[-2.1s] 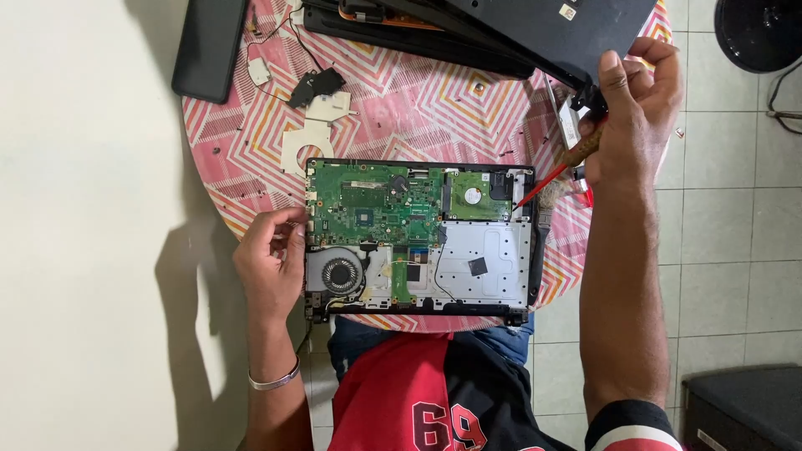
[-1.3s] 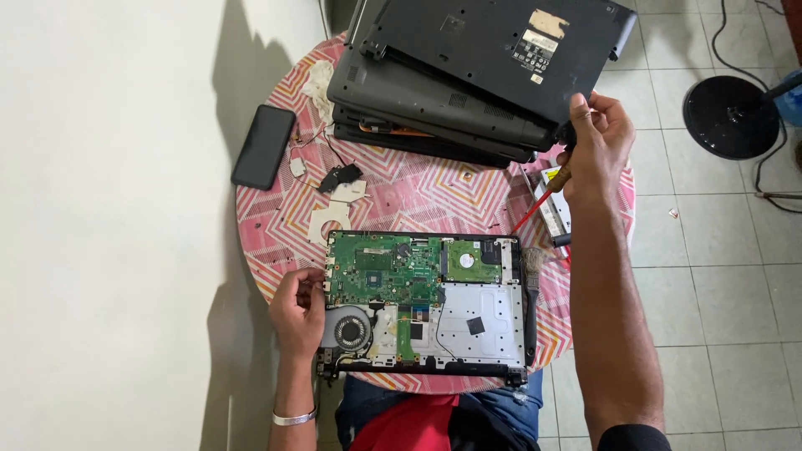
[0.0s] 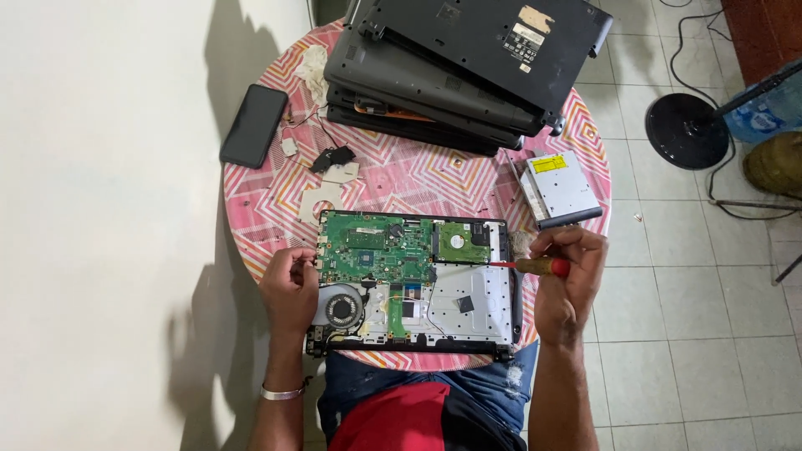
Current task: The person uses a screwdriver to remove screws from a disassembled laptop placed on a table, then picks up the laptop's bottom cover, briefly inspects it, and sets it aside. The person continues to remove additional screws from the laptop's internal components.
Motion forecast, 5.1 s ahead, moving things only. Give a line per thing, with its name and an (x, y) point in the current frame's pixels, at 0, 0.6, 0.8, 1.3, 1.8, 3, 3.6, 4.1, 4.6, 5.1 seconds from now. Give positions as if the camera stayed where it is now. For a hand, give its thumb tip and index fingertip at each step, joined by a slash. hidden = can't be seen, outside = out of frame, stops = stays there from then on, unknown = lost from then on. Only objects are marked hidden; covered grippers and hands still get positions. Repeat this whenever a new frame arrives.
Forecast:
red screwdriver with taped handle: (519, 264) (526, 262) (535, 256) (547, 255) (549, 254) (550, 255) (535, 231) (456, 190) (466, 182) (460, 186)
left hand: (306, 265)/(311, 255) (307, 255)/(314, 246) (360, 215)/(371, 213) (404, 220)/(404, 215) (403, 215)/(404, 213) (406, 216)/(405, 219) (419, 206)/(433, 199) (434, 208)/(445, 207) (433, 212)/(443, 209) (445, 204)/(450, 194)
right hand: (548, 276)/(564, 238) (531, 251)/(567, 222) (533, 253)/(546, 233) (550, 253)/(556, 239) (551, 253)/(558, 239) (550, 252)/(559, 239) (528, 231)/(535, 214) (446, 194)/(450, 186) (448, 182)/(467, 156) (450, 182)/(441, 149)

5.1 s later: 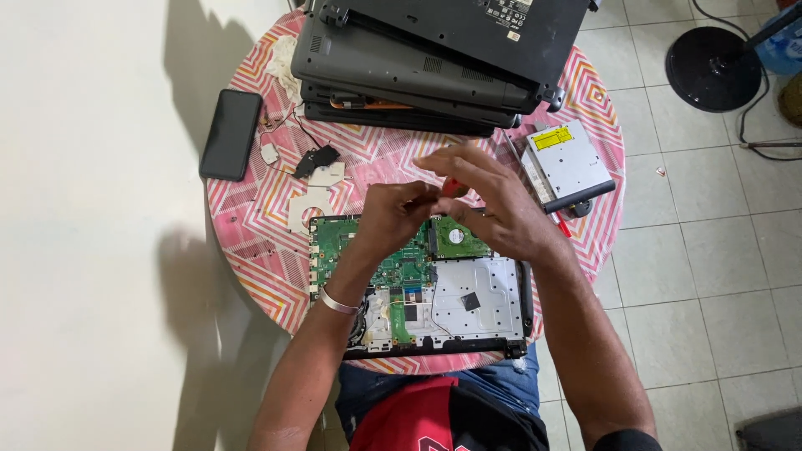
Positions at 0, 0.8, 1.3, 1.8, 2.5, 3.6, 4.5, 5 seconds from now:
red screwdriver with taped handle: (447, 192) (435, 193) (435, 184) (439, 185) (435, 177) (446, 186) (436, 194) (434, 200)
left hand: (438, 205)/(442, 195) (444, 203)/(429, 197) (446, 197)/(429, 186) (447, 200)/(437, 175) (449, 195)/(434, 174) (452, 194)/(437, 179) (436, 210)/(434, 183) (429, 207)/(426, 188)
right hand: (430, 198)/(417, 162) (432, 182)/(420, 159) (419, 193)/(422, 156) (443, 180)/(422, 176) (432, 185)/(425, 169) (434, 195)/(434, 172) (466, 214)/(437, 183) (436, 234)/(440, 187)

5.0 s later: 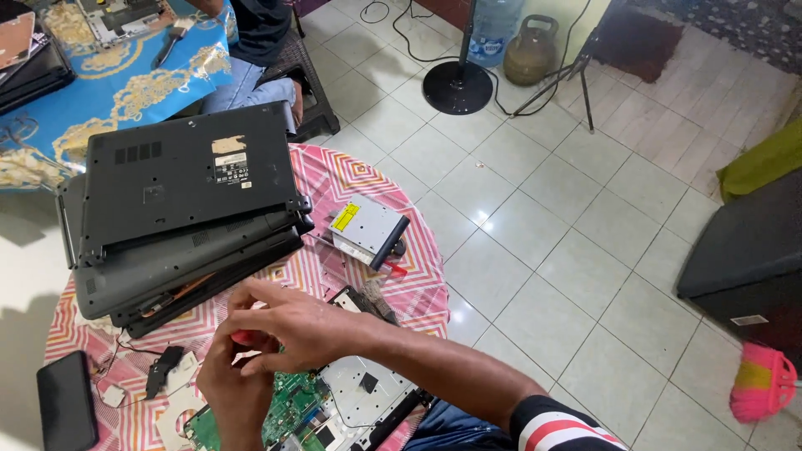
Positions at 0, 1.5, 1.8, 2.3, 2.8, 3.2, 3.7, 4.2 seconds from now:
red screwdriver with taped handle: (248, 340) (367, 304) (374, 307) (369, 313) stops
left hand: (266, 340)/(253, 328) (282, 349)/(282, 347) (285, 347)/(284, 347) (276, 354)/(289, 338) (280, 343)/(282, 339) (277, 342)/(279, 338) (252, 338)/(255, 334) (230, 353)/(237, 343)
right hand: (244, 373)/(221, 337) (394, 281)/(389, 257) (397, 284)/(393, 264) (388, 289)/(385, 268) stops

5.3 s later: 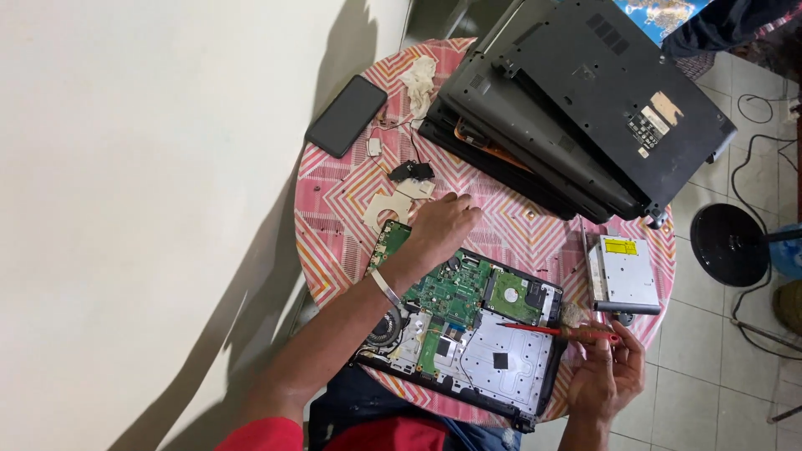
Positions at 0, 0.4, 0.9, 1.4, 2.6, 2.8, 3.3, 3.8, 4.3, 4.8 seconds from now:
red screwdriver with taped handle: (561, 332) (560, 319) (507, 299) (569, 337) (565, 340) (565, 342) (564, 343) (561, 344) (563, 343) (553, 341)
silver heatsink plate with round hole: (400, 202) (400, 202) (400, 202) (400, 202) (418, 177) (417, 184) (375, 277) (367, 307) (358, 299) (342, 281)
left hand: (457, 229)/(472, 219) (387, 188)/(395, 188) (357, 210)/(369, 208) (372, 214)/(365, 190) (394, 179)/(392, 176) (391, 186)/(383, 188) (352, 252)/(354, 253) (347, 279)/(351, 279) (322, 273)/(331, 268) (359, 313)/(359, 285)
right hand: (602, 339)/(618, 327) (608, 326)/(632, 313) (553, 303)/(578, 285) (613, 337)/(625, 329) (614, 338)/(623, 330) (614, 340)/(622, 330) (613, 340)/(621, 330) (610, 342)/(620, 334) (610, 340)/(618, 333) (594, 330)/(595, 319)

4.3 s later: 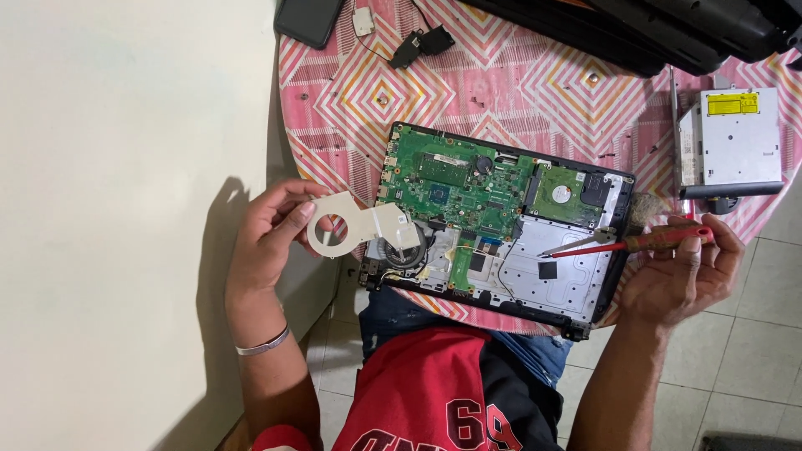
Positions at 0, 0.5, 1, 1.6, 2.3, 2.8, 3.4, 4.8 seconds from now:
red screwdriver with taped handle: (625, 244) (613, 243) (603, 243) stops
silver heatsink plate with round hole: (362, 225) (338, 208) (362, 215) (386, 214) (404, 216) stops
left hand: (310, 205)/(323, 195) (360, 244)/(357, 211) (376, 255)/(355, 249) (378, 249)/(370, 218) (380, 238)/(383, 213) (375, 229)/(378, 203) (387, 239)/(376, 208) (384, 235)/(378, 208)
right hand: (695, 237)/(707, 226) (672, 227)/(675, 212) (656, 230)/(657, 208) (652, 229)/(657, 207) (649, 232)/(655, 210) (648, 232)/(653, 210) (650, 229)/(654, 212) (648, 224)/(655, 209)

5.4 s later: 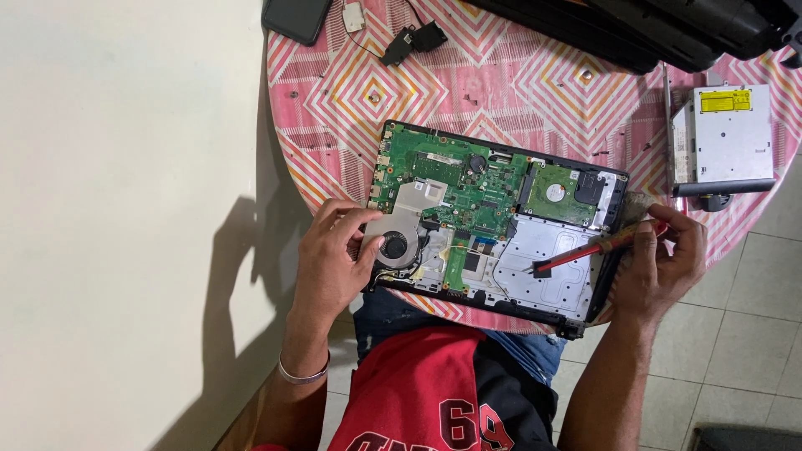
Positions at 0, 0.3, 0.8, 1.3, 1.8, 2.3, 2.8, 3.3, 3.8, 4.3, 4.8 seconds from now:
red screwdriver with taped handle: (601, 246) (601, 247) (601, 245) (602, 248) (656, 249) (486, 112) (449, 109) (460, 113) (457, 115) (460, 107) (468, 116)
left hand: (380, 235)/(379, 216) (381, 236)/(377, 216) (381, 238)/(373, 212) (386, 237)/(374, 214) (397, 124)/(406, 116) (414, 128)/(426, 121) (424, 136)/(429, 130) (419, 131)/(426, 130) (417, 130)/(427, 131) (466, 126)/(472, 107) (472, 131)/(462, 109)
right hand: (646, 227)/(653, 211) (648, 226)/(654, 211) (646, 226)/(653, 212) (651, 228)/(658, 214) (756, 249)/(791, 220) (529, 114)/(534, 87) (484, 108)/(482, 82) (494, 110)/(493, 81) (483, 111)/(476, 86) (467, 99)/(451, 87) (452, 108)/(458, 98)

